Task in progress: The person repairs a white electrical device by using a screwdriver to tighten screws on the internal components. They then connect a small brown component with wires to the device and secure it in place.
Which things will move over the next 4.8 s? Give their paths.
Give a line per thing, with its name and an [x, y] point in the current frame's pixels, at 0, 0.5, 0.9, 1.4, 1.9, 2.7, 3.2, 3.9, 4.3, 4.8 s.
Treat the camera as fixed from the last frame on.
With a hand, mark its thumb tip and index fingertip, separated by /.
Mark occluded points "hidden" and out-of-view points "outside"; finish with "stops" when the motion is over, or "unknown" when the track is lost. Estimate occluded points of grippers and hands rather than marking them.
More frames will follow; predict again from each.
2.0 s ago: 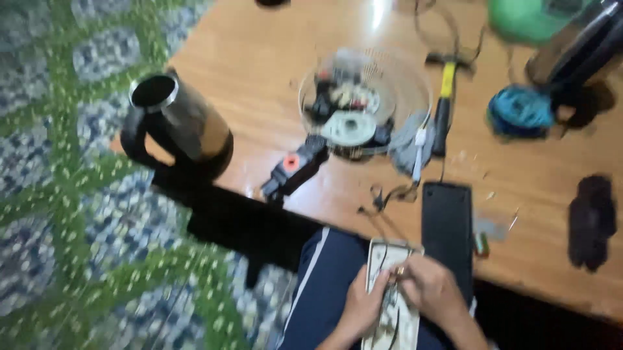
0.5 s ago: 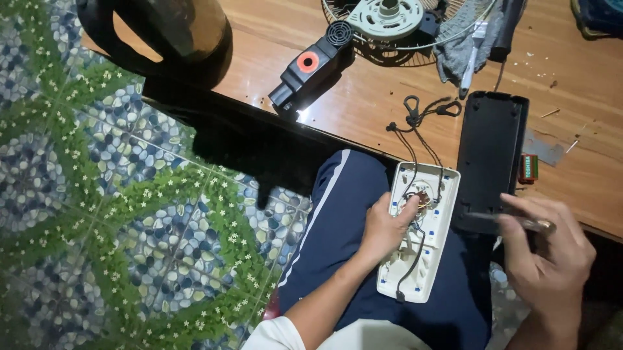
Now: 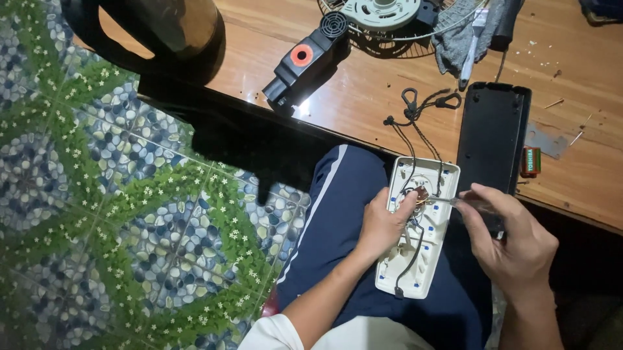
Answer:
small clear-handled screwdriver: [462, 204] [457, 196] [454, 195] [451, 195] [443, 196] [447, 201] [446, 199] [446, 197] [450, 199] [445, 194]
left hand: [413, 195]/[406, 202] [413, 194]/[404, 204] [413, 196]/[406, 201] [414, 194]/[403, 206] [413, 195]/[403, 206] [412, 196]/[403, 208] [412, 195]/[402, 209] [412, 195]/[402, 209] [411, 194]/[388, 212] [411, 195]/[395, 211]
right hand: [458, 206]/[476, 188] [451, 202]/[464, 183] [447, 200]/[457, 182] [446, 202]/[454, 183] [444, 211]/[442, 185] [448, 218]/[447, 189] [447, 213]/[449, 188] [450, 213]/[447, 186] [458, 215]/[455, 193] [457, 215]/[453, 202]

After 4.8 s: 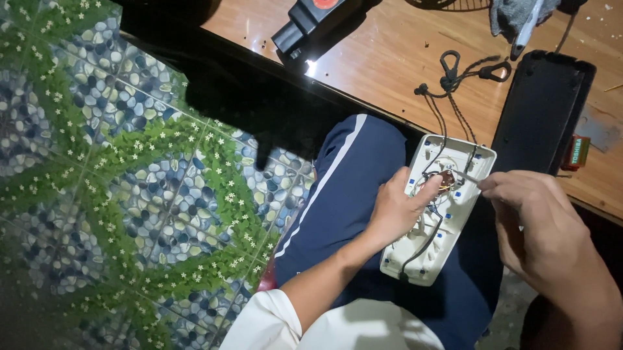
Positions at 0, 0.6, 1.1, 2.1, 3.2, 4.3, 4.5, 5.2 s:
right hand: [493, 209]/[492, 194] [500, 210]/[499, 200] [510, 206]/[516, 189] [500, 211]/[493, 201] [469, 192]/[484, 182] [465, 186]/[515, 203] [472, 188]/[493, 185] [453, 181]/[488, 172]

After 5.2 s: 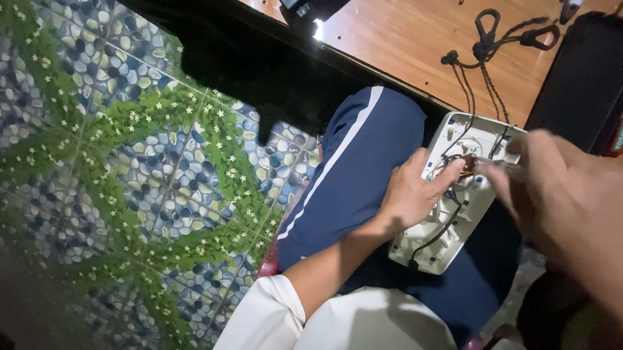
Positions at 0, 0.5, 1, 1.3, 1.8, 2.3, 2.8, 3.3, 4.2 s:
white plastic device casing with wires: [458, 194] [459, 194] [447, 203] [451, 186] [462, 142] [451, 180] [452, 194] [452, 195] [450, 200]
small clear-handled screwdriver: [506, 168] [508, 168] [501, 168] [507, 171] [526, 138] [578, 179] [577, 217] [544, 196] [514, 181]
left hand: [459, 161]/[426, 177] [460, 164]/[422, 177] [460, 162]/[434, 174] [458, 155]/[422, 172] [462, 147]/[443, 154] [460, 145]/[434, 153] [464, 155]/[442, 162] [470, 159]/[442, 160] [474, 168]/[443, 166]
right hand: [481, 165]/[524, 156] [494, 173]/[527, 144] [485, 183]/[504, 168] [486, 165]/[521, 170] [502, 133]/[528, 100] [574, 174]/[611, 171] [610, 213]/outside [573, 197]/[606, 177] [537, 182]/[560, 158]

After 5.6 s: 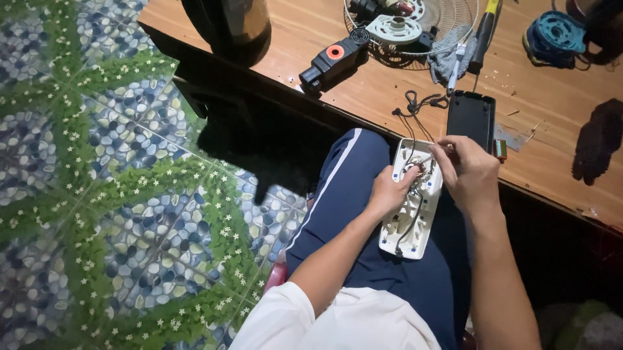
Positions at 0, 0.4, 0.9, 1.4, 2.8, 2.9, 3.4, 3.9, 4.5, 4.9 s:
white plastic device casing with wires: [412, 199] [412, 199] [416, 199] [420, 190] [417, 193] [419, 193] [420, 179] stops
small clear-handled screwdriver: [437, 155] [440, 154] [459, 159] [452, 169] [461, 174] [464, 177] [476, 164] [464, 147] [461, 145] [462, 140]
left hand: [421, 167]/[401, 180] [416, 167]/[404, 177] [415, 171]/[404, 181] [426, 172]/[407, 178] [427, 174]/[414, 174] [429, 175]/[413, 174] [430, 159]/[414, 165] stops
right hand: [431, 145]/[438, 141] [446, 155]/[450, 148] [458, 164]/[466, 158] [452, 173]/[458, 170] [457, 183]/[463, 173] [461, 185]/[469, 177] [479, 167]/[484, 164] [461, 148]/[467, 144] [457, 147]/[465, 140] [459, 142]/[466, 135]

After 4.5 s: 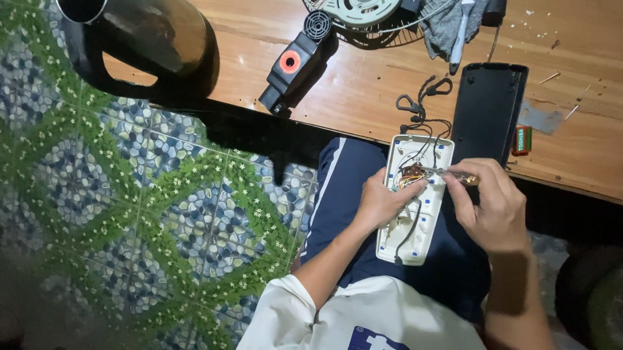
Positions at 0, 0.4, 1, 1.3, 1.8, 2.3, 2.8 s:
small clear-handled screwdriver: [452, 175] [451, 172] [442, 167] [433, 164] [458, 166] [433, 191] hidden
left hand: [422, 184]/[407, 178] [422, 184]/[407, 178] [422, 184]/[406, 178] [417, 186]/[406, 177] [421, 186]/[406, 181] [416, 178]/[403, 182] [401, 170]/[387, 166]
right hand: [447, 177]/[457, 169] [448, 174]/[456, 167] [435, 175]/[444, 169] [423, 166]/[448, 172] [465, 155]/[466, 147] [416, 192]/[423, 169] [410, 180]/[417, 162]

